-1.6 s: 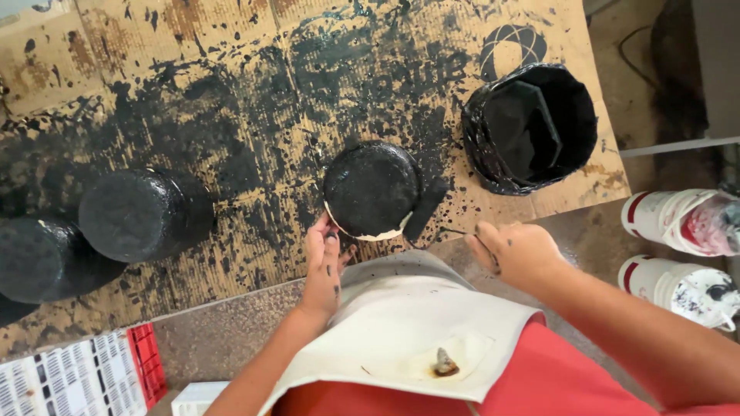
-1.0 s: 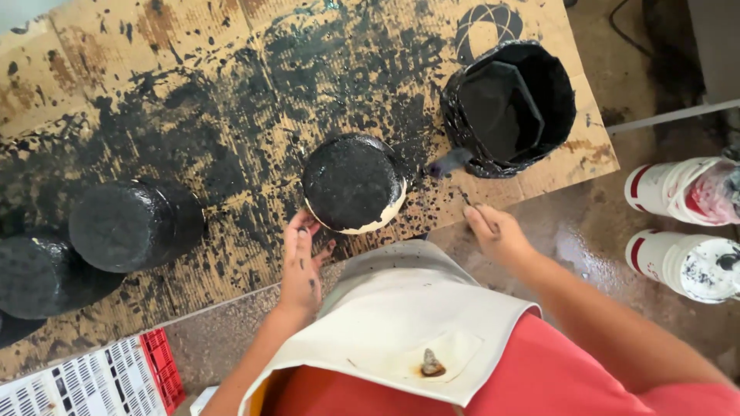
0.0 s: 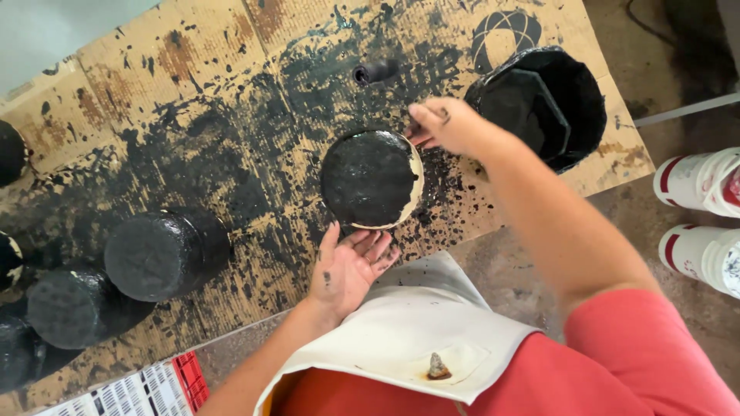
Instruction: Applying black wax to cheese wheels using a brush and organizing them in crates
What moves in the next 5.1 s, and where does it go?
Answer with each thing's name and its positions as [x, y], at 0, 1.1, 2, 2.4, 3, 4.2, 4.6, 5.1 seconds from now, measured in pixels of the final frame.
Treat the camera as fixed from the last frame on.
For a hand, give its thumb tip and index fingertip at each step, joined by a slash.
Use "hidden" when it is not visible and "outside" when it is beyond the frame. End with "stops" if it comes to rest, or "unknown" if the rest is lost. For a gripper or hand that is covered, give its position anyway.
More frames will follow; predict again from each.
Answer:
small black wax roller: [377, 73] [427, 201] [396, 235] [347, 236] [358, 230] [338, 220] [408, 216] [395, 223]
left hand: [336, 222]/[368, 232] [317, 261]/[338, 251] [332, 280]/[346, 267] [349, 301]/[361, 286] [328, 332]/[340, 315] [274, 367]/[286, 353] [262, 375]/[274, 359] [263, 374]/[275, 358]
right hand: [414, 113]/[412, 122] [464, 226]/[483, 243] [436, 249]/[459, 251] [394, 254]/[403, 259] [394, 257]/[407, 258] [379, 252]/[378, 259] [443, 251]/[447, 246] [424, 256]/[434, 249]

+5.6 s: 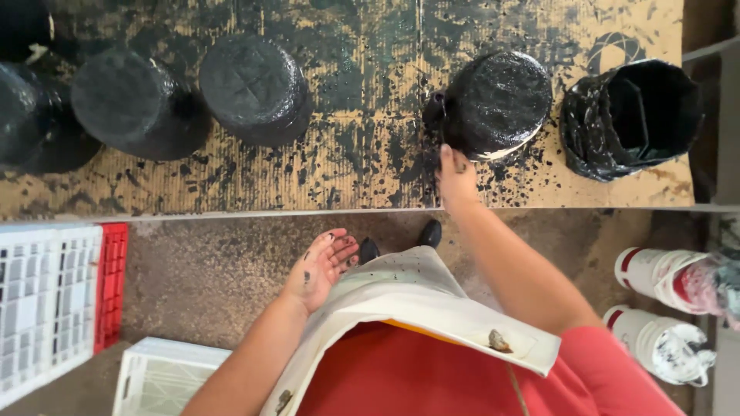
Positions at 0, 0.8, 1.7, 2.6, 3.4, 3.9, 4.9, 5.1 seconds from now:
small black wax roller: [435, 113] [537, 144] [660, 104] [630, 111] [635, 111] [686, 79] [508, 145] [520, 145]
left hand: [330, 237]/[342, 231] [330, 229]/[344, 222] [403, 204]/[415, 200] [437, 212]/[444, 206] [453, 208]/[461, 203] [442, 209]/[448, 201] [391, 214]/[400, 206] [384, 211]/[393, 205]
right hand: [445, 149]/[444, 156] [546, 190]/[544, 192] [691, 140]/[690, 140] [666, 142]/[654, 141] [666, 133]/[652, 131] [686, 134]/[688, 126] [565, 164]/[560, 160] [566, 173]/[564, 170]

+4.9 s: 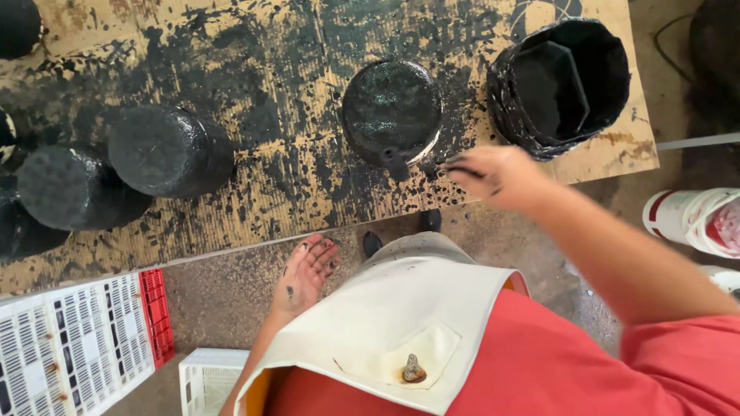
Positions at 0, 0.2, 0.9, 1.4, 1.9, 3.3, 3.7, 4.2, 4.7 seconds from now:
small black wax roller: [395, 164] [410, 160] [421, 162] [422, 161] [407, 169] [426, 163] [416, 158] [414, 155] [452, 104]
left hand: [303, 246]/[318, 234] [296, 245]/[310, 234] [281, 256]/[296, 246] [265, 253]/[282, 244] [263, 251]/[281, 245] [266, 254]/[282, 246] [267, 256]/[284, 247] [275, 244]/[293, 237] [304, 213]/[318, 210]
right hand: [456, 174]/[453, 169] [460, 183]/[460, 179] [441, 207]/[444, 204] [439, 205]/[443, 201] [413, 214]/[412, 206] [421, 214]/[420, 205] [405, 207]/[398, 199] [409, 203]/[408, 202] [471, 144]/[464, 170]

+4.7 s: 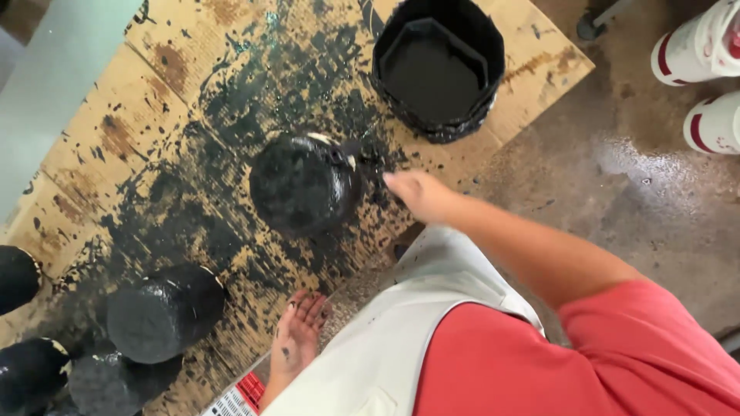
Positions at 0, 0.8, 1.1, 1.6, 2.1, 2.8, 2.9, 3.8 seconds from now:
small black wax roller: [346, 153] [344, 139] [360, 152] [369, 185] [353, 155] [322, 137] [292, 132] [322, 165]
left hand: [293, 309]/[307, 294] [306, 290]/[317, 278] [310, 284]/[319, 273] [327, 280]/[334, 268] [334, 283]/[338, 270] [307, 281]/[314, 268] [307, 278]/[314, 266] [230, 226]/[233, 219]
right hand: [384, 176]/[396, 199] [375, 153]/[397, 175] [393, 164]/[416, 189] [404, 191]/[412, 202] [391, 168]/[417, 179] [365, 151]/[398, 158] [346, 146]/[381, 151] [374, 164]/[408, 183]

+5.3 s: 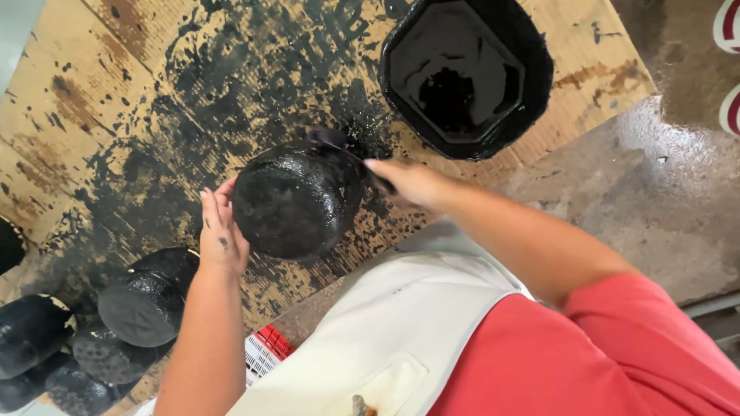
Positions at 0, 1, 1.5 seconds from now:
small black wax roller: [328, 139] [375, 166] [359, 186]
left hand: [201, 193]/[233, 178] [242, 286]/[260, 264] [257, 287]/[267, 270]
right hand: [374, 162]/[394, 198] [424, 207]/[424, 217] [397, 239]/[404, 229]

